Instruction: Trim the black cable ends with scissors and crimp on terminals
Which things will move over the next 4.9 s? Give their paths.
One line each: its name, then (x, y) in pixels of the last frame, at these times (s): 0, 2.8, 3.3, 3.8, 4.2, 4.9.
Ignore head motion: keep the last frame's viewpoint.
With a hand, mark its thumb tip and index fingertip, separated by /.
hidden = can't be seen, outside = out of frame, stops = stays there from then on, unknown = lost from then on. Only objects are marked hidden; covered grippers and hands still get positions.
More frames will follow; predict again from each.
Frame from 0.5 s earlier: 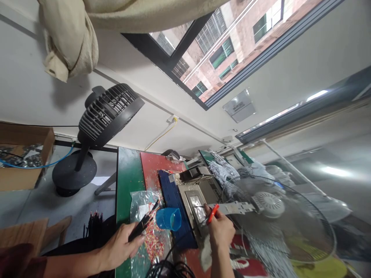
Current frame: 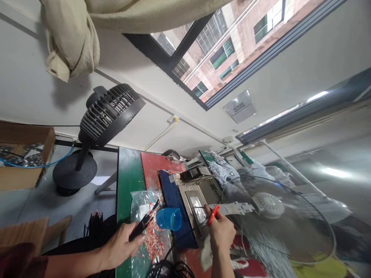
red-handled scissors: (213, 214) hidden (143, 271) (145, 276) (145, 274) outside
bunch of black cables: (142, 225) (132, 228) (137, 224) (140, 231) (143, 231) (143, 247)
single black cable: (189, 236) (140, 227) hidden hidden hidden hidden
left hand: (145, 235)/(141, 242) (142, 248)/(137, 246) (146, 241)/(140, 241) (143, 242)/(135, 248) (148, 245)/(138, 246) (148, 277)/(140, 271)

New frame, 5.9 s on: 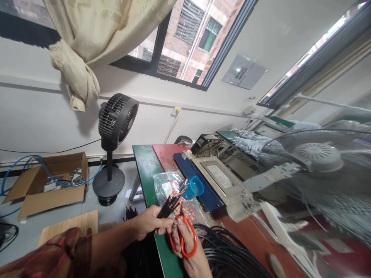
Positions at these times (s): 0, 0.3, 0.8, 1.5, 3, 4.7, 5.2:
red-handled scissors: (184, 230) (184, 229) (184, 227) (184, 228) (179, 236) (160, 223) (158, 218)
bunch of black cables: (168, 207) (167, 206) (166, 205) (165, 204) (165, 214) hidden hidden
left hand: (175, 222)/(170, 228) (174, 220)/(170, 226) (174, 218)/(169, 225) (172, 218)/(165, 223) (169, 230)/(167, 233) unknown
right hand: (178, 219)/(176, 229) (178, 219)/(176, 230) (177, 216)/(176, 230) (178, 216)/(176, 230) (171, 225)/(169, 237) (159, 219)/(156, 210) (156, 218)/(158, 221)

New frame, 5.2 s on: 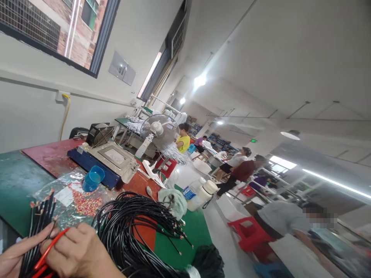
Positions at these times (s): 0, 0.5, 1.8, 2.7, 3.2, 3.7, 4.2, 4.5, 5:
red-handled scissors: (49, 249) (88, 221) (108, 179) (137, 157) (128, 156) (125, 155) stops
bunch of black cables: hidden (43, 226) (55, 215) (57, 215) (58, 214) stops
single black cable: hidden hidden (104, 201) (132, 180) (127, 179) (125, 178) stops
right hand: (46, 251)/(51, 250) (87, 220)/(79, 219) (100, 177)/(105, 181) (128, 154)/(132, 159) (122, 155)/(126, 157) (119, 155)/(123, 156) stops

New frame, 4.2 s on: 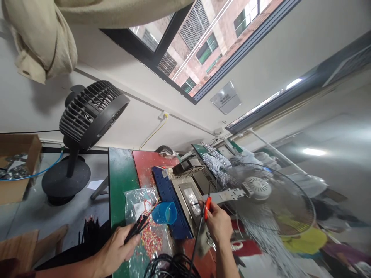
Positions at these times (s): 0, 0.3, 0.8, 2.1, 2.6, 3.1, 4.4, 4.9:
red-handled scissors: (208, 205) (207, 205) (208, 205) (213, 212) (214, 214) (213, 233) hidden outside
bunch of black cables: (136, 228) (136, 228) (136, 228) (137, 228) (137, 228) (137, 225) (128, 228) (128, 245)
single black cable: (198, 236) (198, 236) (198, 235) (200, 238) (201, 240) (193, 250) (139, 225) (141, 243)
left hand: (141, 234)/(137, 245) (141, 234)/(136, 245) (141, 234)/(137, 244) (141, 234)/(136, 244) (142, 234)/(137, 244) (140, 232)/(137, 242) (136, 238)/(132, 252) (138, 268)/(127, 272)
right hand: (202, 202)/(203, 203) (202, 202)/(203, 204) (203, 202)/(204, 203) (207, 207)/(206, 214) (207, 208)/(206, 215) (198, 221)/(196, 227) unknown

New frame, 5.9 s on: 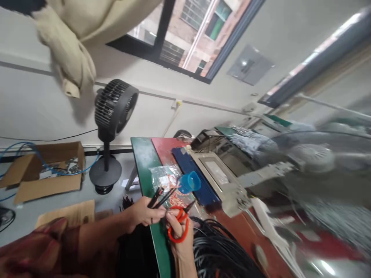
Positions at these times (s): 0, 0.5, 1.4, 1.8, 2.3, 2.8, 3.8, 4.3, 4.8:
red-handled scissors: (180, 221) (177, 222) (170, 223) (174, 224) (179, 224) (177, 226) (177, 230) (177, 226) (175, 223)
bunch of black cables: (158, 199) (150, 188) (154, 187) (155, 189) (159, 199) (161, 200) (162, 205) (161, 200) (159, 197)
left hand: (167, 213)/(162, 215) (160, 198)/(158, 201) (163, 199)/(161, 200) (164, 202)/(163, 201) (168, 216)/(166, 216) (169, 215)/(166, 219) (169, 219)/(163, 226) (169, 212)/(162, 220) (166, 207)/(164, 213)

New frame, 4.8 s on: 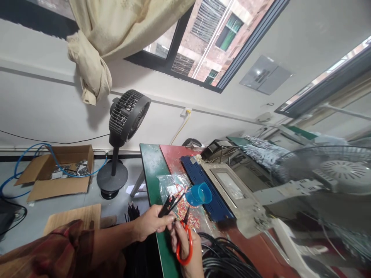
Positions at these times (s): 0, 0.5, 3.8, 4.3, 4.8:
red-handled scissors: (184, 236) (188, 236) (261, 271) (241, 207) (220, 203)
bunch of black cables: (168, 206) (169, 208) hidden (160, 193) (165, 196)
single black cable: hidden hidden outside (208, 220) (195, 213)
right hand: (176, 222)/(171, 237) (182, 222)/(176, 241) (254, 242)/(246, 234) (230, 193)/(231, 207) (211, 193)/(213, 205)

